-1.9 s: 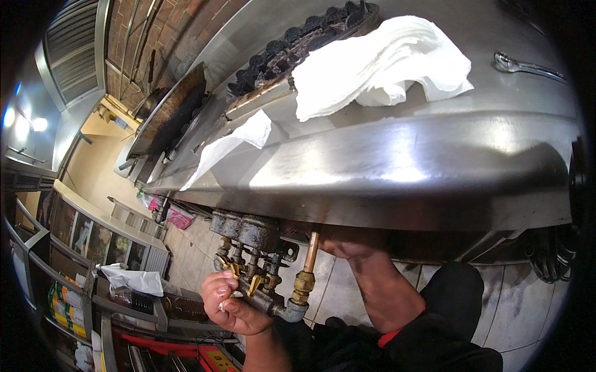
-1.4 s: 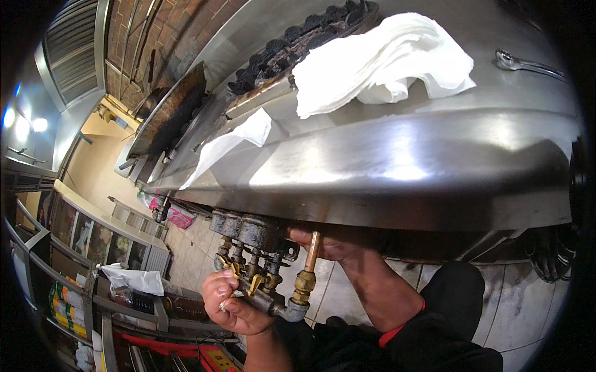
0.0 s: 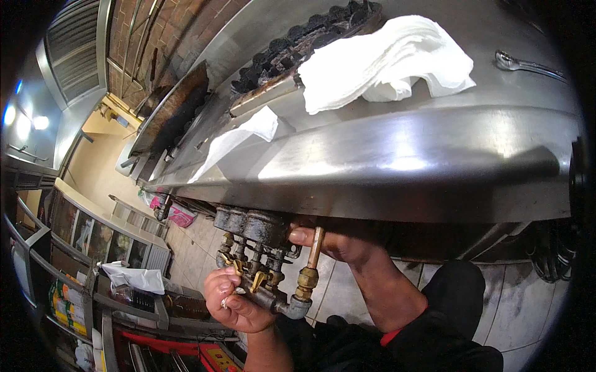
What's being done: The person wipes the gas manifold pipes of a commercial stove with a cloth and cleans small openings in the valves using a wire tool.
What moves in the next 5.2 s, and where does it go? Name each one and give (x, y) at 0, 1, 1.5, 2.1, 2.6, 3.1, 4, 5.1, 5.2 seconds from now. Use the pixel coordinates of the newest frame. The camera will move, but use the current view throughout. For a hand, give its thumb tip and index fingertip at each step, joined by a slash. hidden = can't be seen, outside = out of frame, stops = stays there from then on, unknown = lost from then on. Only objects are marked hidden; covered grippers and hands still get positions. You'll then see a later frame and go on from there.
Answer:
small crumpled white tissue wad: (225, 303) (225, 303) (225, 302) (226, 302) (205, 294) (256, 270) (253, 281) hidden hidden
right hand: (292, 236)/(285, 218) (316, 224)/(310, 211) (359, 193)/(332, 189) (355, 200)/(302, 203) (339, 188)/(324, 181) (271, 260)/(268, 258) (281, 257)/(279, 254) (371, 203)/(338, 177) (371, 201)/(342, 179)

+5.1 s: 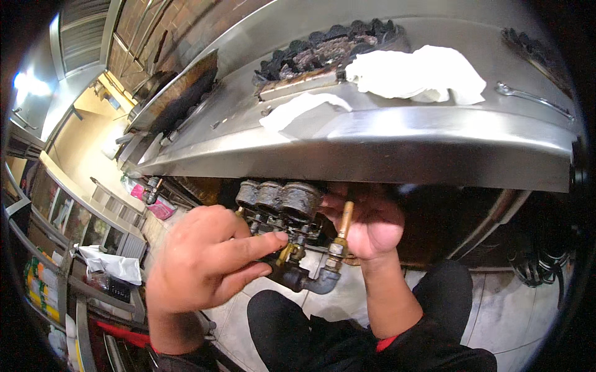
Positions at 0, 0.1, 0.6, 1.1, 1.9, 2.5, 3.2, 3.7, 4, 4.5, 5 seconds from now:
small crumpled white tissue wad: hidden hidden hidden hidden hidden hidden hidden hidden (292, 338) (315, 326) (337, 314)
thin copper cleaning wire: hidden hidden hidden hidden hidden hidden hidden (353, 268) (317, 282) hidden hidden
left hand: (264, 267)/(274, 241) (269, 266)/(282, 241) (317, 262)/(298, 247) (244, 228)/(248, 225) (333, 230)/(336, 219) (352, 224)/(359, 223) (381, 225)/(391, 233) (352, 275)/(356, 283) (313, 294)/(317, 301) (354, 295)/(361, 299) (355, 270)/(354, 276)
right hand: (383, 194)/(357, 169) (382, 193)/(358, 171) (374, 205)/(357, 197) (328, 211)/(322, 206) (359, 227)/(362, 216) (348, 250)/(355, 250) (385, 251)/(391, 245) (345, 322)/(352, 315) (285, 325)/(294, 323) (309, 328)/(320, 330) (330, 304)/(335, 301)

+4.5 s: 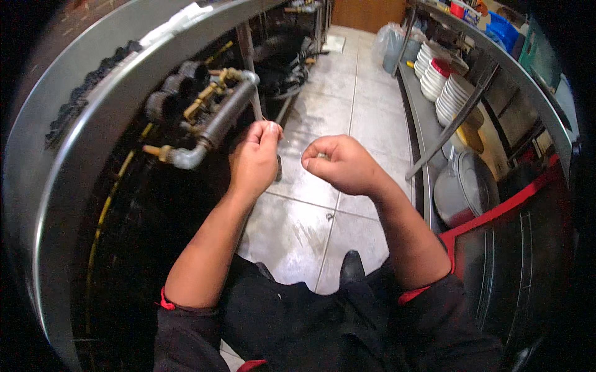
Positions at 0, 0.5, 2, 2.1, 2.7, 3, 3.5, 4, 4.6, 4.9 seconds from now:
small crumpled white tissue wad: (306, 182) (292, 174) (287, 173) (287, 173) (287, 171) (287, 171) (287, 170) (287, 169) hidden hidden
left hand: (271, 128)/(277, 136) (251, 150)/(257, 159) (251, 148)/(254, 154) stops
right hand: (305, 167)/(307, 167) (283, 180)/(280, 181) (276, 178)/(275, 176) (276, 178)/(275, 176) (276, 175)/(273, 173) (275, 177)/(272, 175) (276, 176)/(271, 175) stops

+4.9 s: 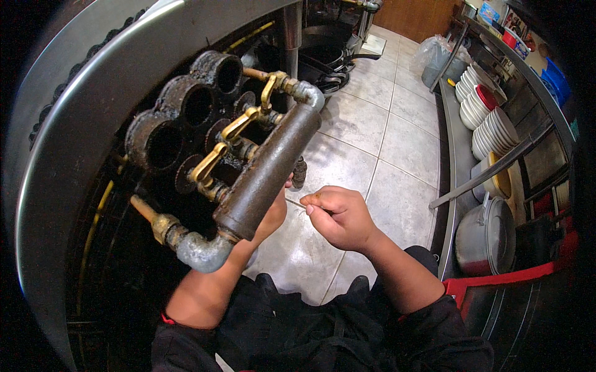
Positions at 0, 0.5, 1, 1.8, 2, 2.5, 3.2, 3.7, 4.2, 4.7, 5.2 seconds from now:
left hand: (283, 169)/(286, 174) (284, 170)/(288, 172) (262, 178)/(263, 177) (198, 116)/(218, 96) (209, 118)/(238, 99) (191, 142)/(214, 121) (191, 154)/(206, 133) (191, 155)/(205, 134) (189, 157)/(202, 136) (193, 157)/(204, 136) (196, 159)/(206, 138)
right hand: (312, 211)/(305, 205) (311, 211)/(306, 206) (310, 206)/(307, 198) (241, 167)/(262, 149) (242, 166)/(275, 166) (250, 166)/(288, 184) (251, 166)/(287, 182) (247, 167)/(283, 183) (250, 165)/(287, 182) stops

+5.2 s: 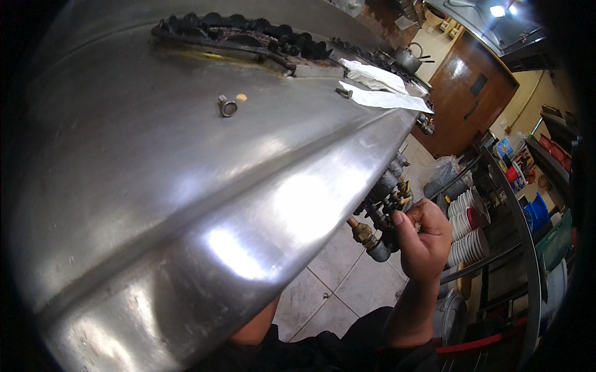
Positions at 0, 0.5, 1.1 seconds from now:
left hand: (320, 189)/(325, 177) (323, 190)/(327, 178) (336, 191)/(337, 178)

